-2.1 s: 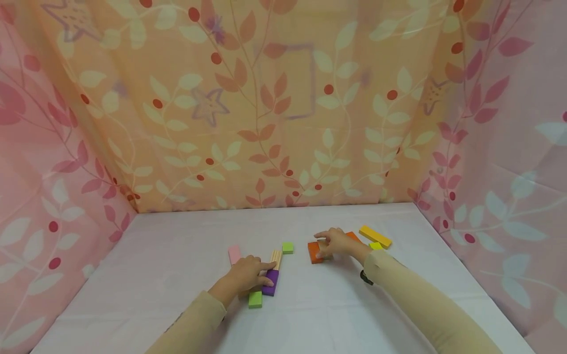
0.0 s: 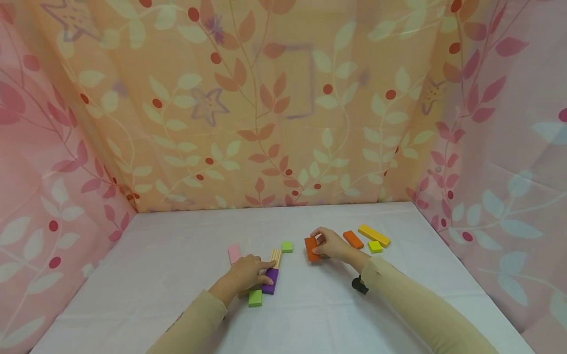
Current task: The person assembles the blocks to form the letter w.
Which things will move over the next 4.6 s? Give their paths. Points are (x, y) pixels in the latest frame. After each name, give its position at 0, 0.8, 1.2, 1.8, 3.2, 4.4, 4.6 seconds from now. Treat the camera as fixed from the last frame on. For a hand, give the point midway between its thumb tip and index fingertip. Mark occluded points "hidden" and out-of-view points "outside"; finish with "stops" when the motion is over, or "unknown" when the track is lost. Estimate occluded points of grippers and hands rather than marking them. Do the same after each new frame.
orange rectangular block: (312, 250) (301, 262) stops
right hand: (311, 246) (299, 257) (300, 262) (298, 260) (311, 245) (324, 247) (325, 248)

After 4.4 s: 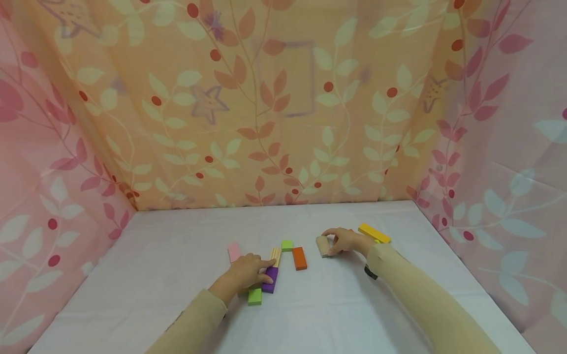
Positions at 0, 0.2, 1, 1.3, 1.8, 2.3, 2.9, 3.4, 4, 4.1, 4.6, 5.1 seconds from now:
plain wooden block: (323, 246) (324, 245) (322, 253) (320, 258) (315, 273) (311, 284) (310, 284) (306, 283) stops
left hand: (273, 275) (273, 275) (273, 275) (273, 275) (273, 275) (273, 275) (273, 274) (273, 274) (273, 274) (273, 274) (273, 275) (286, 268)
right hand: (325, 246) (325, 247) (323, 254) (321, 259) (315, 274) (311, 283) (308, 286) (305, 287) (303, 284) (304, 284) (304, 283) (336, 269)

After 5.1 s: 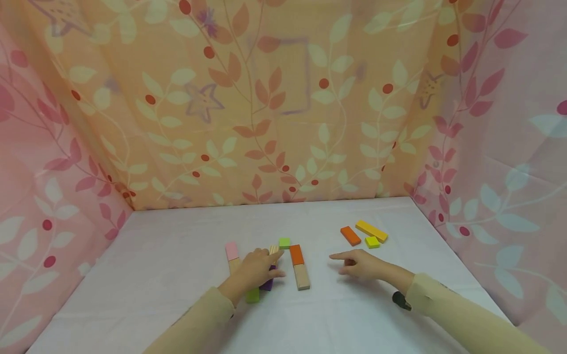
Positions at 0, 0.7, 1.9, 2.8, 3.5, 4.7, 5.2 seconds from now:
small yellow square block: (372, 242) (372, 242) (362, 248) (343, 267) (333, 280) (317, 292) (317, 293)
left hand: (283, 266) (302, 266) stops
right hand: (333, 267) (372, 243) (362, 253) (342, 264) (332, 281) (314, 294) (322, 279)

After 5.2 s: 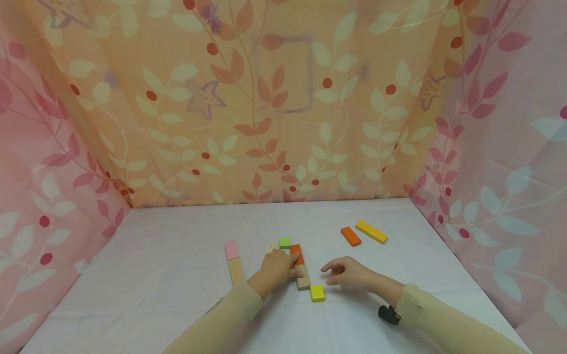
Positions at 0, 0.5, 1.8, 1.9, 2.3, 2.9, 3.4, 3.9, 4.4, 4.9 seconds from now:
long yellow block: (372, 231) (372, 231) (371, 231) (371, 232) (374, 232) (369, 234) (357, 246) (344, 257) (336, 264) (332, 265)
right hand: (322, 279) (352, 246) (379, 236) (378, 236) (381, 236) (380, 232) (365, 234) (347, 244) (335, 250) (331, 258)

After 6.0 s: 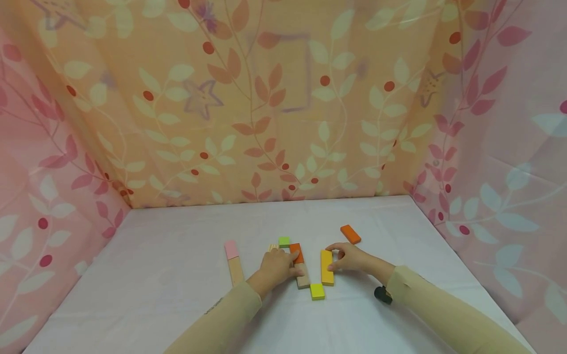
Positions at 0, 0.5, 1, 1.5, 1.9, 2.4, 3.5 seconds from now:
orange rectangular block: (351, 234) (351, 234) (350, 234) (351, 234) (350, 234) (350, 227) (327, 240)
right hand: (325, 262) (329, 254) (349, 232) (352, 236) (352, 238) (353, 227) (328, 233)

